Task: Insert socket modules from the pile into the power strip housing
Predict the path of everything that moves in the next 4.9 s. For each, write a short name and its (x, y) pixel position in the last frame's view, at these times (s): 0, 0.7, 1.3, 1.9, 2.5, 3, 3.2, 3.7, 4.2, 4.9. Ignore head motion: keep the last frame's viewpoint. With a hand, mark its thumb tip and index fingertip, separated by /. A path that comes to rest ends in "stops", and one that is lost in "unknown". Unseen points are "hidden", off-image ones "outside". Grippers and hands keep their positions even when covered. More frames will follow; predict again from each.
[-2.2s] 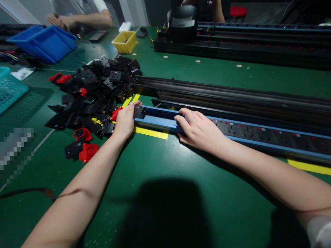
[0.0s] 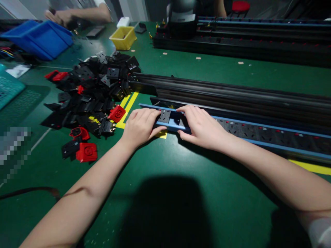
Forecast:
black socket module: (164, 116) (175, 119) (174, 117) hidden hidden hidden hidden hidden hidden hidden
red socket module: (117, 114) (117, 114) (117, 114) (117, 114) (117, 114) (120, 112) (121, 112) (124, 110) (129, 105) (131, 104)
left hand: (165, 128)/(161, 113) (168, 130)/(169, 112) (156, 118)/(159, 115) (145, 111)/(146, 107) (131, 106)/(132, 105) (124, 106)/(127, 104) (128, 105)/(128, 103) (130, 110)/(123, 99) (127, 105)/(119, 97) (135, 109)/(125, 99)
right hand: (181, 130)/(176, 113) (181, 131)/(177, 113) (181, 139)/(163, 122) (180, 132)/(175, 122) stops

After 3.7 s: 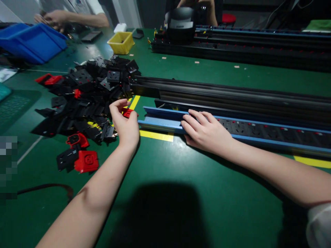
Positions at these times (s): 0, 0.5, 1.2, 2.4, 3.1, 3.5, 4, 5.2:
red socket module: (127, 114) (132, 108) (133, 108) hidden (133, 110) (139, 112) (134, 109) (135, 113)

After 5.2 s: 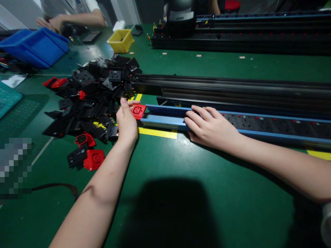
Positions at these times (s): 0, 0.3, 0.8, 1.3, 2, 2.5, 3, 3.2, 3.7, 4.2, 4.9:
red socket module: (138, 111) (138, 110) (139, 111) (146, 112) (159, 113) (184, 116) (185, 116) (186, 116) (187, 112) (191, 117) (193, 111)
left hand: (120, 97)/(140, 104) (123, 98)/(140, 103) (123, 98)/(140, 103) (138, 101)/(148, 106) (152, 110)/(150, 113) (174, 129)/(180, 118) (168, 122)/(169, 119) (166, 121)/(167, 119) (168, 122)/(167, 123) (158, 113)/(159, 119) (149, 113)/(141, 108)
right hand: (191, 130)/(186, 120) (190, 129)/(186, 120) (190, 130)/(186, 120) (191, 130)/(184, 116) (191, 130)/(187, 109) (193, 128)/(185, 107) (194, 127)/(184, 116) (195, 127)/(186, 119) (195, 132)/(175, 120) (192, 130)/(186, 122) (191, 129)/(190, 123)

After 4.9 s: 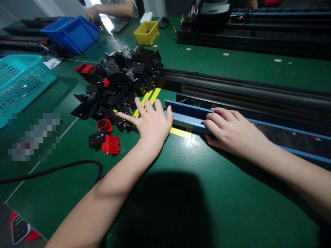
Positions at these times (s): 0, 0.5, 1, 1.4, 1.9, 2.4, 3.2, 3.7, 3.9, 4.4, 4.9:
black socket module: (131, 125) (131, 125) (135, 121) (135, 121) (135, 122) (136, 125) hidden hidden hidden (159, 109) (162, 109)
left hand: (167, 109)/(159, 103) (168, 109)/(159, 105) (168, 108)/(164, 108) (169, 109)/(164, 109) (169, 109)/(164, 110) (170, 108)/(164, 110) (153, 118)/(139, 113) (148, 124)/(146, 121) (152, 116)/(151, 117) (157, 99)/(154, 98) (158, 99)/(161, 102)

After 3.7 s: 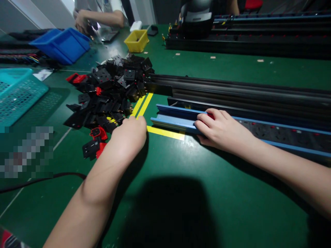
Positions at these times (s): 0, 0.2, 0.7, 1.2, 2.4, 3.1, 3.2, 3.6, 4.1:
black socket module: hidden hidden (152, 113) (155, 113) (155, 111) (157, 112) (157, 112) (158, 113) (163, 114)
left hand: (141, 129)/(140, 126) (145, 121)/(145, 122) (149, 104)/(146, 103) (150, 104)/(153, 106) (149, 102)/(154, 102) (153, 104)/(157, 102) (153, 103)/(157, 102) (154, 104)/(155, 101) (161, 109)/(160, 101)
right hand: (201, 132)/(200, 127) (201, 131)/(200, 127) (201, 131)/(200, 127) (201, 131)/(200, 127) (200, 131)/(199, 127) (201, 133)/(198, 110) stops

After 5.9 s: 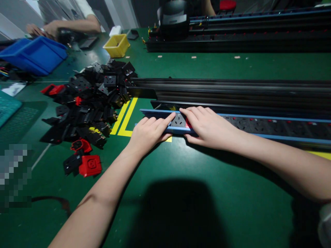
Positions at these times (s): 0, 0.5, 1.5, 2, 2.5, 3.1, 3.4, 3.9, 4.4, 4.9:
black socket module: hidden hidden hidden hidden (111, 113) (117, 113) (120, 113) (124, 113) (128, 113) (131, 115)
left hand: (172, 133)/(173, 114) (172, 133)/(173, 114) (139, 109)/(139, 110) (128, 115)/(124, 106) (123, 116)/(109, 104) (123, 114)/(116, 108) (124, 114)/(118, 109) (121, 115)/(113, 107) (125, 112)/(118, 107) (126, 111)/(123, 108)
right hand: (186, 134)/(180, 111) (186, 134)/(180, 111) (187, 133)/(177, 124) stops

